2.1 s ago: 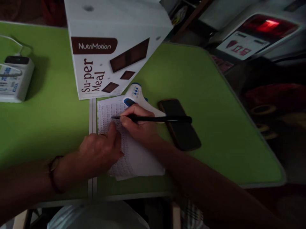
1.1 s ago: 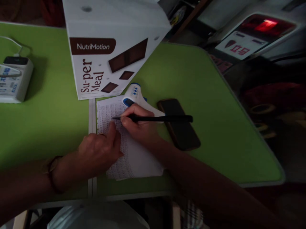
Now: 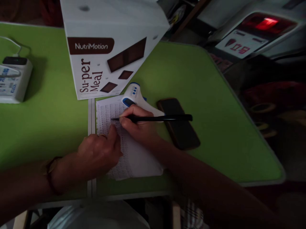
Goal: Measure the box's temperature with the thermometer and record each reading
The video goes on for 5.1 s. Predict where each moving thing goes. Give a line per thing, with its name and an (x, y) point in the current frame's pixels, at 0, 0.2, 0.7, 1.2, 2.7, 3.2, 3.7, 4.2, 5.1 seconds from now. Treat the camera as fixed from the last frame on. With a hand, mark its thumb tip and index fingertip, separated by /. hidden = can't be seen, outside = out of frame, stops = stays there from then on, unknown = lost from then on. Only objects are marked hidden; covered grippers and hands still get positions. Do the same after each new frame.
black pen: (152, 118) (151, 119) (152, 118) (153, 119) (129, 134) (141, 158) stops
white and blue infrared thermometer: (141, 101) (141, 101) (141, 101) (141, 101) (141, 101) (138, 100) (210, 101) (151, 103) (146, 101)
white NutriMotion Super Meal box: (110, 47) (110, 47) (110, 47) (110, 47) (110, 47) (112, 54) (115, 61) (123, 71) (121, 70)
left hand: (117, 147)/(114, 138) (117, 147)/(113, 139) (118, 147)/(113, 138) (117, 145)/(114, 138) (99, 107)/(86, 95) unknown
right hand: (122, 118)/(124, 122) (121, 119)/(123, 122) (123, 119)/(124, 122) (123, 119)/(125, 123) (125, 118)/(114, 116) (140, 109)/(140, 100) (163, 128)/(137, 107) (130, 122)/(123, 115) (125, 115)/(116, 108)

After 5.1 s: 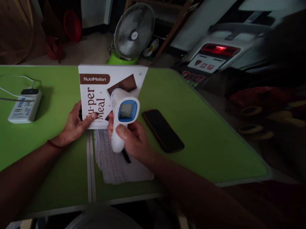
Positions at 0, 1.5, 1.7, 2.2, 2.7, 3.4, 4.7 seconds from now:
black pen: (126, 156) (126, 156) (126, 156) (126, 156) (126, 156) (124, 139) (131, 125)
white NutriMotion Super Meal box: (109, 95) (109, 95) (108, 95) (102, 89) (95, 84) (102, 82) (102, 82)
left hand: (97, 115)/(94, 105) (98, 115)/(93, 105) (97, 114)/(93, 104) (93, 109)/(89, 102) (88, 106)/(81, 97) (91, 111)/(77, 105) (116, 159)/(110, 139)
right hand: (113, 126)/(108, 121) (110, 129)/(106, 120) (111, 130)/(107, 119) (115, 131)/(114, 126) (121, 122)/(129, 124) (120, 125)/(111, 123) (114, 124)/(115, 126)

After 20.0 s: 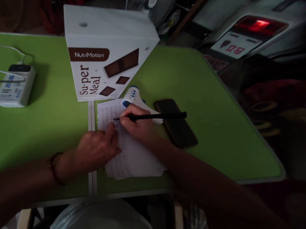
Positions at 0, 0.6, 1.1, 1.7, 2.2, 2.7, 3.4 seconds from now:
black pen: (150, 116) (127, 132) (125, 131) stops
white and blue infrared thermometer: (139, 102) (139, 102) (135, 102) (194, 104) (149, 107) (148, 107) (144, 107)
white NutriMotion Super Meal box: (107, 54) (107, 54) (113, 63) (121, 74) (123, 78) stops
left hand: (116, 147)/(112, 135) (88, 92)/(68, 78) unknown
right hand: (122, 118)/(124, 121) (122, 120)/(111, 120) (137, 111)/(139, 104) (168, 127)/(148, 105) (124, 124)/(121, 116) (120, 123)/(120, 116) (116, 118)/(119, 115)

